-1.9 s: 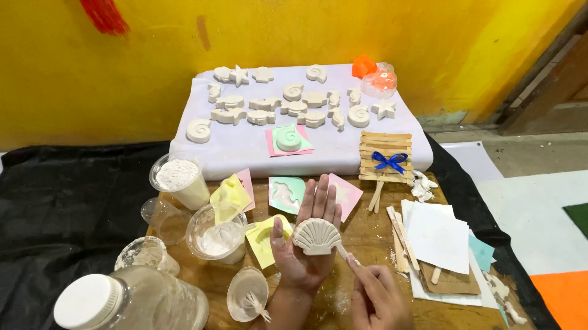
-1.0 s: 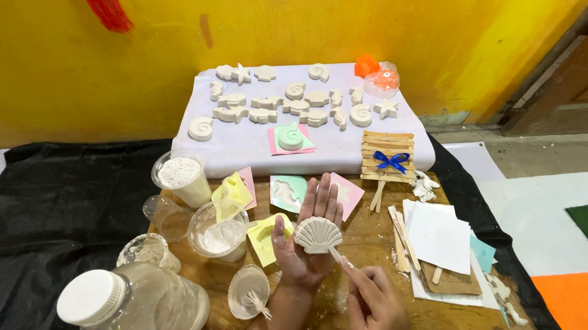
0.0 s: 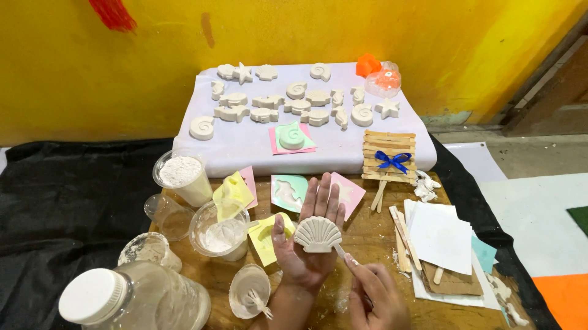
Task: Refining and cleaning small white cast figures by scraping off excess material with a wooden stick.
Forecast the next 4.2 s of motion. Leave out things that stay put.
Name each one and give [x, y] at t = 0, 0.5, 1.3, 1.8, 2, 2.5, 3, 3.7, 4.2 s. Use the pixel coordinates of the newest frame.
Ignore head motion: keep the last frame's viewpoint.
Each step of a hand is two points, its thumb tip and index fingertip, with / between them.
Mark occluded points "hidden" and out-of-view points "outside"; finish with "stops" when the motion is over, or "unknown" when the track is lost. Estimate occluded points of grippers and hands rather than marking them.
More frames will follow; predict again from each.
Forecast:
wooden craft stick: [345, 258] [344, 258] [345, 276] [340, 280] [348, 278] [340, 283] [346, 282] [339, 289] [340, 284]
left hand: [279, 215]/[315, 179] [277, 214]/[314, 179] [284, 218]/[325, 182] stops
right hand: [352, 286]/[344, 259] [352, 280]/[342, 258] [346, 282]/[342, 258] [343, 287]/[337, 257] [346, 283]/[346, 253] [341, 287]/[336, 257] [344, 286]/[345, 255] [341, 292]/[335, 259] [338, 288]/[338, 257]

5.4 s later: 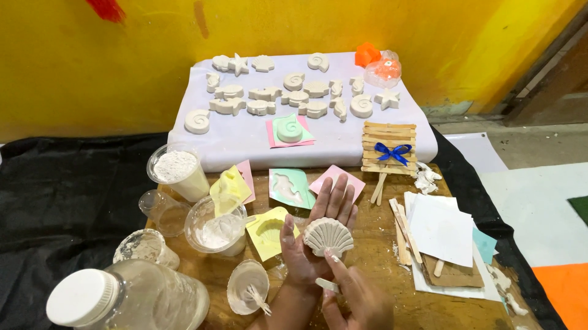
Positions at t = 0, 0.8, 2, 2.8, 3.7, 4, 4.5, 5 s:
wooden craft stick: [330, 286] [349, 267] [355, 266] [355, 267] [355, 266] [357, 264] [358, 260] [349, 256]
right hand: [332, 289]/[328, 255] [357, 276]/[353, 281] [365, 273]/[360, 282] [364, 273]/[360, 282] [363, 273]/[359, 278] [365, 272]/[361, 279] [367, 268]/[362, 273] [352, 260]/[345, 263]

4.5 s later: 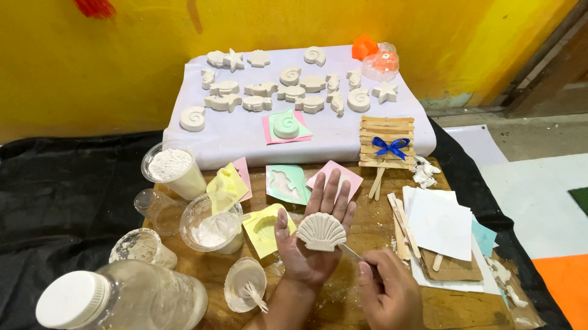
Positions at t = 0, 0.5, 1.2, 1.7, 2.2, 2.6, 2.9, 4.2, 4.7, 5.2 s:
wooden craft stick: [355, 257] [346, 252] stops
right hand: [364, 265]/[359, 270] [349, 256]/[342, 259] [350, 255]/[344, 256] [350, 254]/[346, 257] [352, 256]/[346, 260] [354, 258]/[350, 264] [355, 260]/[351, 270] [350, 260]/[343, 265] [350, 256]/[344, 263] [351, 255]/[346, 255]

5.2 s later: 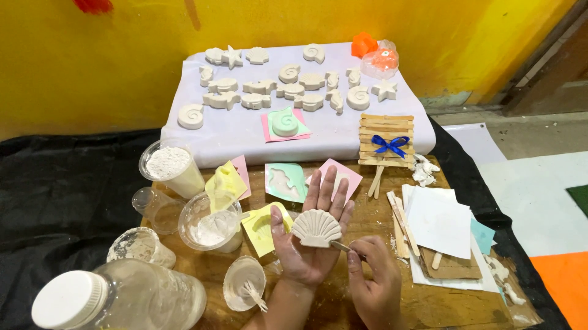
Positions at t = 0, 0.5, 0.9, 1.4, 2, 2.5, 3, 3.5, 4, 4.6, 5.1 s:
white scallop shell cast: [316, 228] [321, 233] [322, 234] [322, 234] [317, 230] [312, 228] [318, 230] [328, 232] [318, 226] [314, 224] [312, 222]
wooden craft stick: [347, 249] [346, 285] [351, 285] [342, 292] [335, 283] [336, 279] [368, 267] [341, 257] [342, 253] [324, 254] [322, 251]
left hand: [273, 204]/[320, 170] [274, 210]/[326, 173] [274, 211]/[326, 173] [275, 211]/[325, 173] [271, 206]/[320, 172] [265, 207]/[311, 170] [273, 204]/[320, 170] [294, 209]/[324, 176] [276, 213]/[303, 176] [267, 216]/[295, 178] [266, 215]/[293, 179]
right hand: [351, 254]/[346, 254] [345, 294]/[341, 253] [347, 290]/[346, 252] [339, 291]/[338, 255] [326, 285]/[333, 248] [329, 286]/[334, 245] [375, 270]/[361, 244] [355, 268]/[348, 259] [359, 274]/[347, 254] [341, 273]/[332, 258] [342, 271]/[330, 256]

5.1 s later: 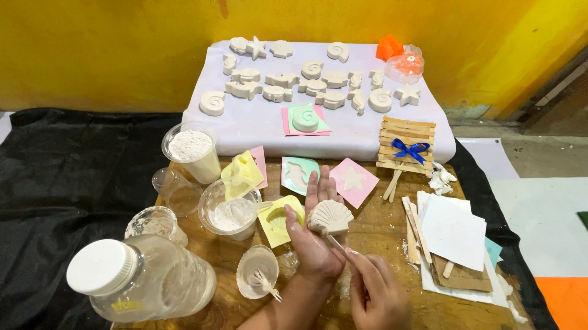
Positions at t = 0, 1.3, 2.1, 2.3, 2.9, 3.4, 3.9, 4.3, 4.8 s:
right hand: [357, 268]/[347, 253] [351, 261]/[347, 246] [351, 259]/[346, 247] [353, 261]/[348, 250] [353, 261]/[347, 250] [351, 275]/[348, 259] [354, 271]/[343, 254] [351, 281]/[342, 257] [352, 279]/[343, 255]

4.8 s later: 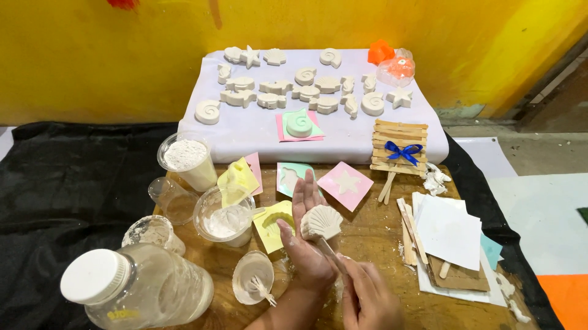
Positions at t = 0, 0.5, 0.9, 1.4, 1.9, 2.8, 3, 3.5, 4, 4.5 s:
left hand: [279, 220]/[301, 179] [279, 221]/[302, 180] [279, 222]/[302, 180] [281, 223]/[302, 180] [281, 223]/[302, 179] [278, 220]/[301, 180] [278, 217]/[305, 179] [286, 207]/[319, 178] stops
right hand: [347, 282]/[338, 258] [343, 283]/[334, 259] [343, 284]/[336, 260] [339, 283]/[332, 260] [340, 282]/[335, 259] [345, 282]/[338, 258] [349, 275]/[335, 254] [359, 261]/[349, 246] [361, 263]/[350, 249] [360, 266]/[350, 252]

